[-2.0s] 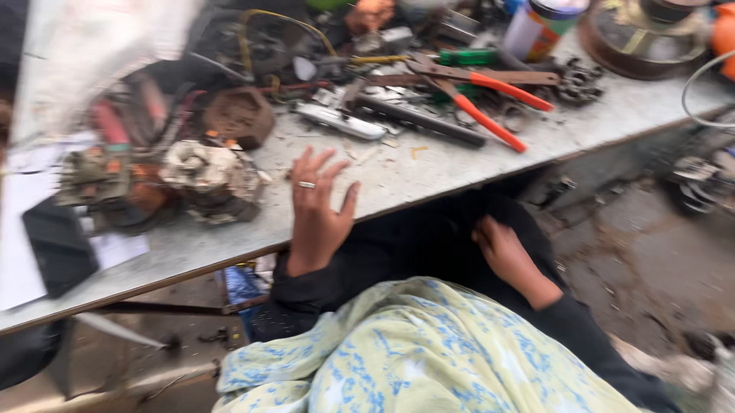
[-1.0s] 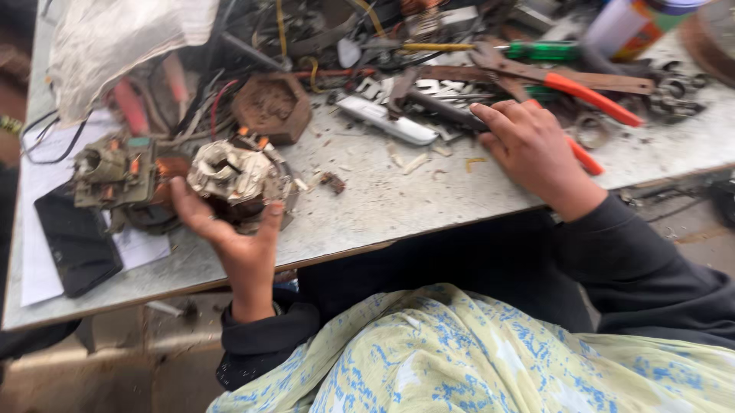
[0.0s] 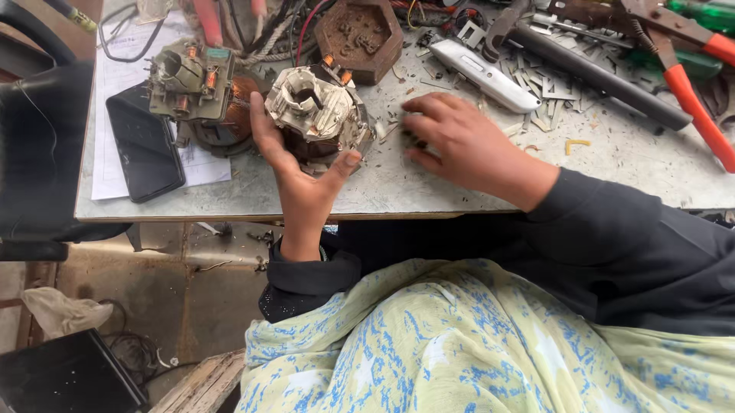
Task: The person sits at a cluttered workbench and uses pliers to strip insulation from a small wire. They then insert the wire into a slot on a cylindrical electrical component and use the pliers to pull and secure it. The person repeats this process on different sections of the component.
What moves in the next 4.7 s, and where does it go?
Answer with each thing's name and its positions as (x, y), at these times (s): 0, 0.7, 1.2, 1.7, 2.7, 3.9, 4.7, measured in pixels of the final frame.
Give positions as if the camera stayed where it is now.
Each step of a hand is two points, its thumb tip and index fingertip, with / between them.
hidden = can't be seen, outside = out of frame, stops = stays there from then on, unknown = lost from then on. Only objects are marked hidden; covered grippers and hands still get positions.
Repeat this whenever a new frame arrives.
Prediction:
white plastic deflection yoke coil: (318, 115) (443, 114) (445, 102) (445, 102) (427, 79) (437, 87) (437, 87)
small brown component with thin sleeved wire: (413, 138) (541, 148) (533, 154) (523, 162) (501, 154) (506, 152) (464, 158)
left hand: (358, 159)/(257, 106) (442, 172)/(406, 94) (522, 202)/(510, 148) (514, 165)/(523, 151) (457, 162)/(446, 137) (507, 163)/(498, 128) (471, 127)/(473, 123)
right hand: (410, 152)/(404, 124) (531, 145)/(514, 111) (548, 116)/(546, 108) (549, 116)/(547, 112) (522, 159)/(524, 148) (512, 140)/(511, 128) (501, 152)/(496, 132)

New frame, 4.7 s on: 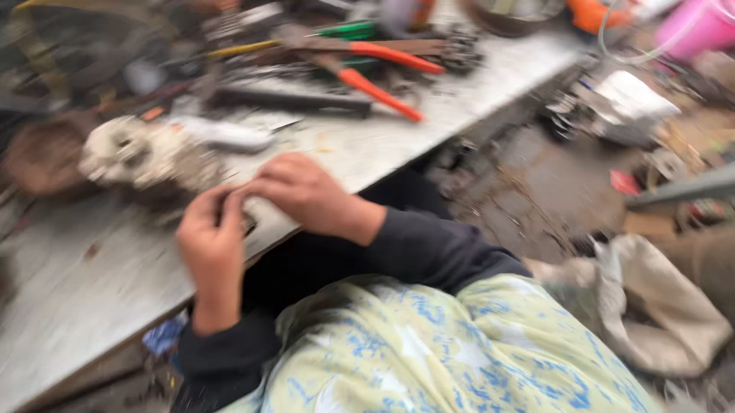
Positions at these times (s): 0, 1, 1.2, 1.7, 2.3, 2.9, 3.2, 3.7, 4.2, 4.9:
small brown component with thin sleeved wire: (246, 218) (260, 221) (257, 231) (247, 238) (254, 225) (259, 220) (262, 222) (263, 225) (261, 229) (267, 205)
left hand: (237, 192)/(239, 188) (246, 205)/(244, 200) (233, 215)/(237, 213) (229, 228)/(229, 222) (246, 216)/(237, 213) (252, 212)/(246, 207) (255, 214)/(251, 209) (258, 213)/(252, 206) (259, 224)/(252, 211) (264, 219)/(258, 204)
right hand: (273, 198)/(253, 187) (269, 211)/(259, 200) (270, 224)/(255, 217) (255, 239)/(247, 223) (253, 222)/(248, 208) (264, 211)/(255, 200) (270, 211)/(266, 205) (264, 208)/(265, 189) (267, 213)/(264, 201) (277, 197)/(284, 194)

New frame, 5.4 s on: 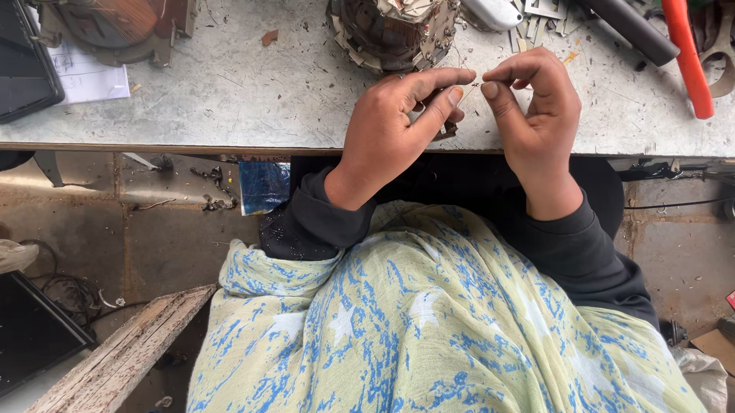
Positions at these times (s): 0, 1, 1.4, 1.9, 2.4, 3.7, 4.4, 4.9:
small brown component with thin sleeved wire: (450, 119) (465, 109) (475, 90) (484, 84) (478, 79) (471, 85) stops
left hand: (461, 94)/(474, 76) (449, 114)/(462, 66) (447, 117)/(448, 62) (467, 94)/(462, 74) (462, 81)/(468, 61) (458, 88)/(459, 72) (460, 93)/(462, 80) (457, 95)/(462, 77)
right hand: (484, 85)/(497, 86) (472, 96)/(483, 102) (488, 88)/(503, 86) (490, 85)/(503, 85) (485, 89)/(499, 85) (477, 95)/(490, 83) (485, 89)/(498, 78) (473, 93)/(486, 83)

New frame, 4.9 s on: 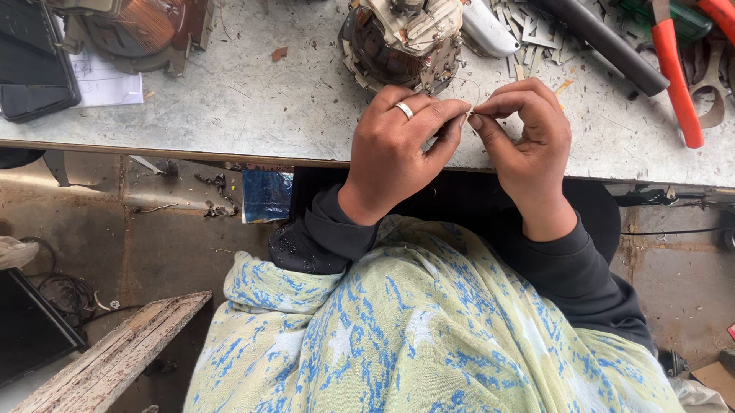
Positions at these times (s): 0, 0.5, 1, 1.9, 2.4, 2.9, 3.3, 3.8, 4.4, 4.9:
left hand: (457, 120)/(462, 104) (455, 122)/(457, 108) (452, 124)/(457, 108) (455, 125)/(459, 110) (461, 124)/(459, 111) (464, 133)/(462, 119) (458, 128)/(457, 116) (463, 134)/(464, 125) (460, 129)/(459, 121) (460, 127)/(459, 119)
right hand: (472, 117)/(484, 109) (467, 123)/(480, 115) (469, 121)/(483, 113) (481, 120)/(495, 112) (487, 119)/(485, 119) (477, 116)/(486, 119) (484, 123)/(482, 127) (495, 114)/(494, 111) (473, 128)/(483, 119) (470, 125)/(480, 120)

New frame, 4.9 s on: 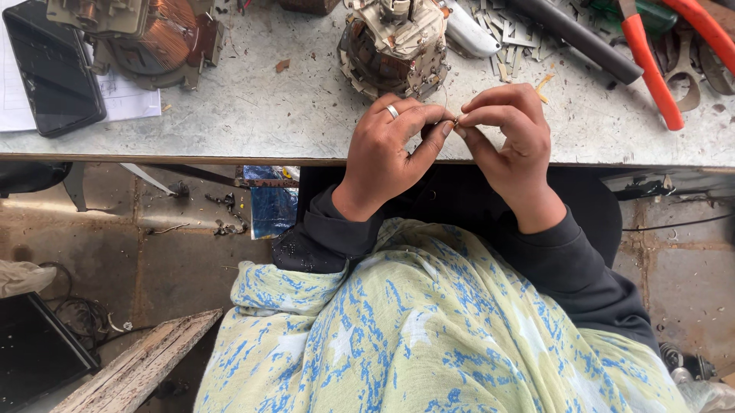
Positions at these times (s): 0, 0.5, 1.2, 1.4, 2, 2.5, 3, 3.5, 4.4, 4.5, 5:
small brown component with thin sleeved wire: (455, 122) (449, 119) (452, 107) (456, 103) (451, 96) (446, 104) (452, 120) (461, 131) (466, 142) stops
left hand: (447, 126)/(446, 119) (443, 118)/(438, 112) (447, 114)/(442, 106) (450, 115)/(441, 109) (444, 87)/(439, 79) (439, 100)/(442, 93) (449, 121)/(439, 126) (455, 136)/(451, 134) (456, 155)/(455, 143) stops
right hand: (458, 126)/(466, 120) (453, 143)/(453, 134) (467, 100)/(461, 102) (469, 91)/(463, 91) (452, 99)/(467, 90) (448, 105)/(459, 102) (455, 127)/(468, 127) (465, 141)/(476, 134) (493, 127)/(486, 141) (492, 126)/(486, 141) (477, 144)/(482, 140)

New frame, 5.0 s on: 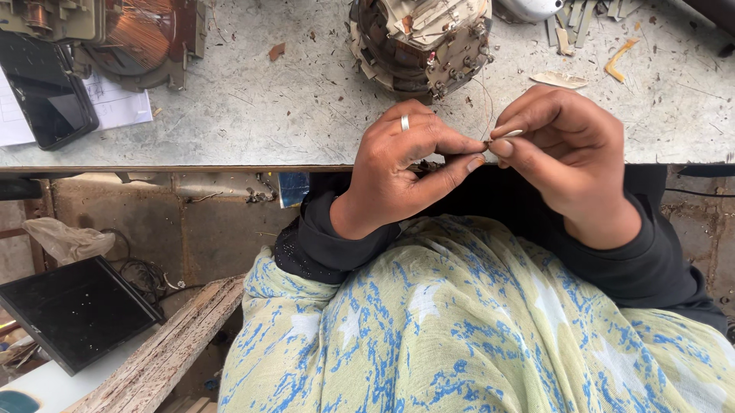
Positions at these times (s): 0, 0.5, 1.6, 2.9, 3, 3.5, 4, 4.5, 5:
small brown component with thin sleeved wire: (488, 143) (487, 140) (488, 138) (488, 120) (488, 118) (484, 115) (481, 127) (484, 124) (491, 107)
left hand: (477, 160)/(476, 148) (472, 154)/(469, 145) (475, 154)/(472, 148) (479, 133)/(489, 106) (478, 131)/(488, 104) (472, 134)/(481, 112) (467, 120)/(463, 108) (477, 128)/(482, 103) (474, 121)/(478, 106)
right hand: (502, 143)/(510, 138) (507, 133)/(508, 140) (505, 131)/(514, 126) (502, 115)/(499, 121) (501, 121)/(514, 90) (497, 119)/(502, 117) (501, 119)/(517, 121) (504, 116)/(523, 119) (501, 108)/(516, 108)

